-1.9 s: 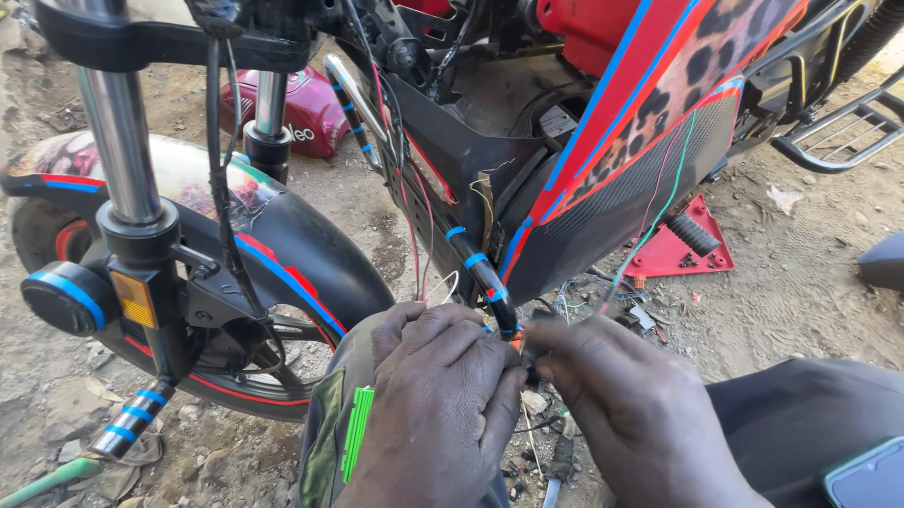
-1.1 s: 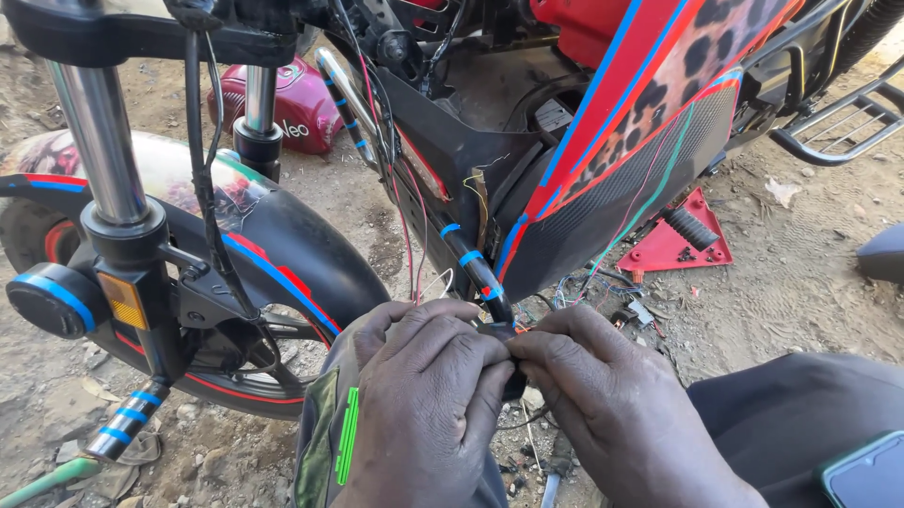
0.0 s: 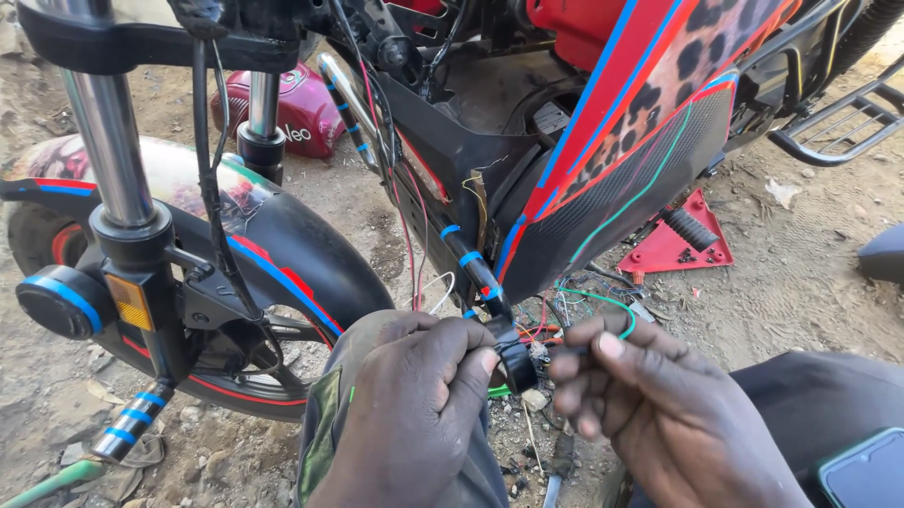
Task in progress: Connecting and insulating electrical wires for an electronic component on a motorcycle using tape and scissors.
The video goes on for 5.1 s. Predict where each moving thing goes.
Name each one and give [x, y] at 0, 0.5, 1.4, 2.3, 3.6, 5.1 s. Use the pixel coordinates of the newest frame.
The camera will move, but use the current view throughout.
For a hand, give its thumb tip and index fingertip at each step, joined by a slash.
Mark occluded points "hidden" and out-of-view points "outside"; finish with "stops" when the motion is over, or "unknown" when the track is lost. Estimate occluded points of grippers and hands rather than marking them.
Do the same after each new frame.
roll of black electrical tape: [514, 357] [514, 360] [509, 369] [509, 356] [525, 361] [549, 402]
thin red, green and black wires: [565, 325] [555, 332] [553, 347] [555, 337] [558, 347] [527, 323]
left hand: [486, 353]/[492, 353] [495, 357]/[498, 363] [499, 360]/[491, 370] [500, 372]/[493, 361] [519, 371]/[505, 344] [480, 357]/[483, 356]
right hand: [609, 346]/[571, 340] [574, 358]/[559, 342] [524, 386]/[503, 351] [550, 346]/[530, 341] [510, 400]/[514, 363] [557, 474]/[545, 396]

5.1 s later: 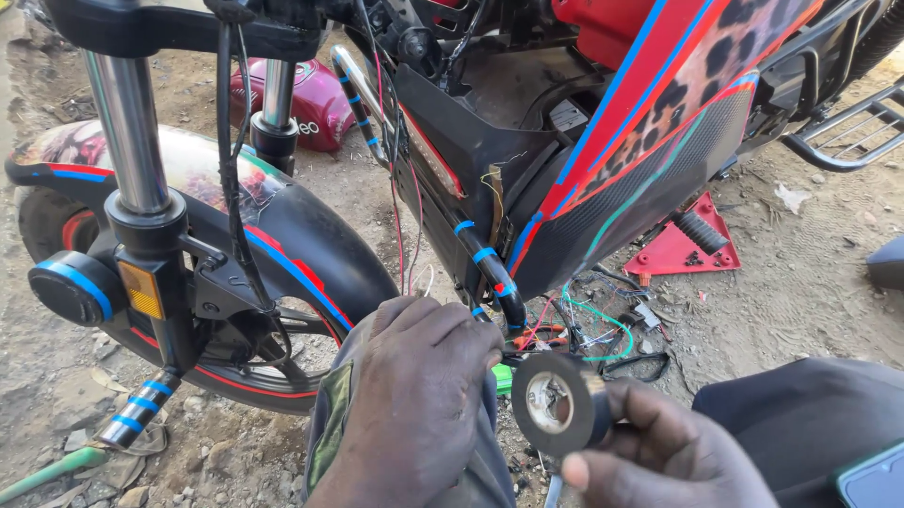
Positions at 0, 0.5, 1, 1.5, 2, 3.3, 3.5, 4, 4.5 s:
roll of black electrical tape: [559, 402] [528, 321] [509, 364] [513, 391] [512, 381] [527, 318] [518, 327] [510, 347] [502, 365]
thin red, green and black wires: [544, 322] [563, 299] [578, 278] [603, 262] [541, 316] [580, 277] [587, 279] [544, 320] [535, 316]
green electronic module: hidden hidden hidden hidden hidden [360, 421] [360, 421] [417, 445] [466, 465]
left hand: [495, 355]/[498, 354] [516, 375]/[482, 378] [503, 359]/[489, 360] [513, 351]/[493, 351] [496, 336]/[491, 344] [525, 391]/[510, 356] [520, 374]/[519, 352] [493, 355]/[517, 307] [468, 347]/[477, 334]
right hand: [567, 474]/[555, 396] [522, 366]/[536, 311] [502, 387]/[498, 340] [516, 349]/[518, 354] [521, 438]/[545, 392] [541, 358]/[520, 312] [525, 333]/[530, 340] [522, 501]/[537, 502] outside/[565, 490]

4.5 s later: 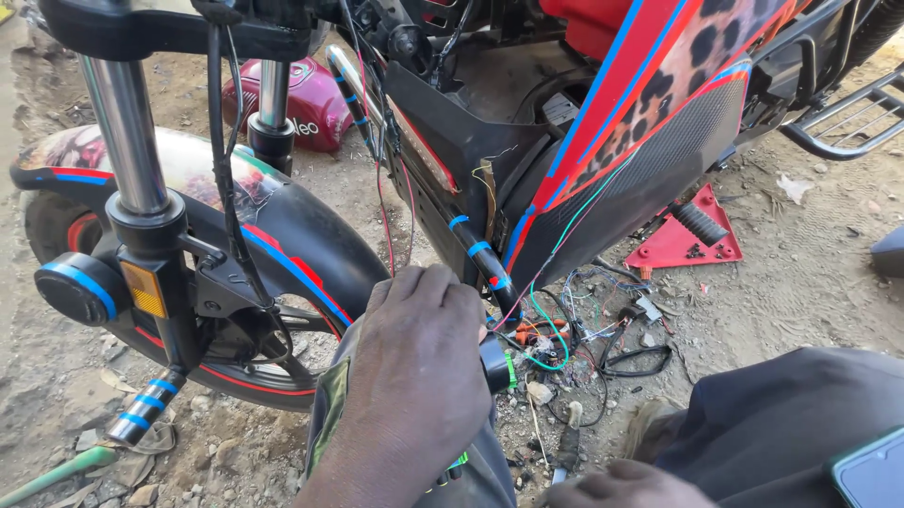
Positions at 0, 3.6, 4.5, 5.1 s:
roll of black electrical tape: [494, 363] [473, 318] [473, 323] [500, 351]
thin red, green and black wires: [525, 313] [472, 269] [474, 274] [517, 300]
green electronic module: [459, 461] [422, 442] [388, 457] [394, 466]
left hand: [461, 345]/[469, 332] [438, 296]/[446, 314] [441, 299]/[445, 317] [475, 330]/[476, 350]
right hand: outside/[563, 485] [604, 438]/[547, 441] unknown

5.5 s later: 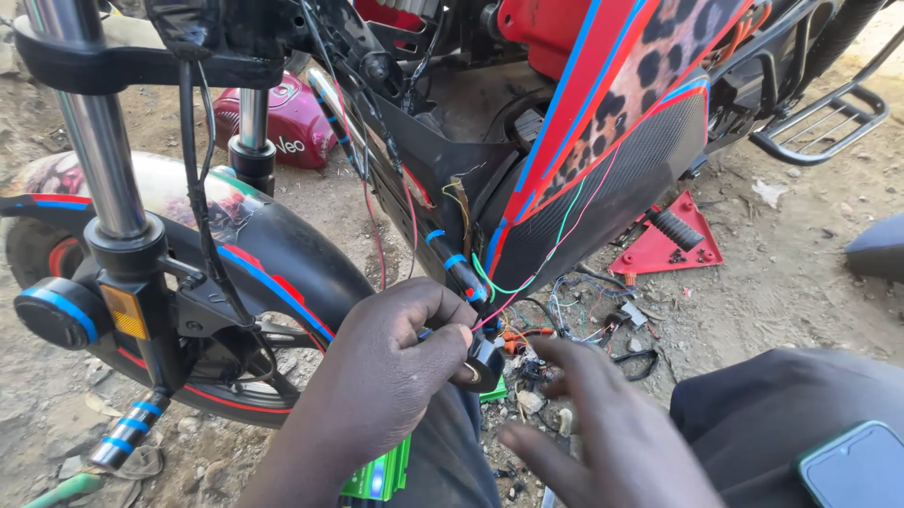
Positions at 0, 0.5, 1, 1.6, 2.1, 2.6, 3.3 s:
thin red, green and black wires: [494, 308] [483, 302] [498, 309] [514, 311] [504, 321] [506, 316] [520, 296]
green electronic module: [380, 473] [369, 480] [380, 476] [350, 454] [327, 437] stops
left hand: [459, 334]/[463, 351] [449, 328]/[454, 340] [457, 336]/[451, 322] [462, 365]/[458, 333] [463, 362]/[467, 335] [470, 377]/[483, 314] [508, 321]/[494, 339]
right hand: [504, 436]/[528, 355] [644, 438]/[606, 423] [478, 370]/[463, 349] [491, 341]/[490, 335] [474, 345]/[495, 350] [549, 328]/[538, 313] [552, 319]/[529, 328]

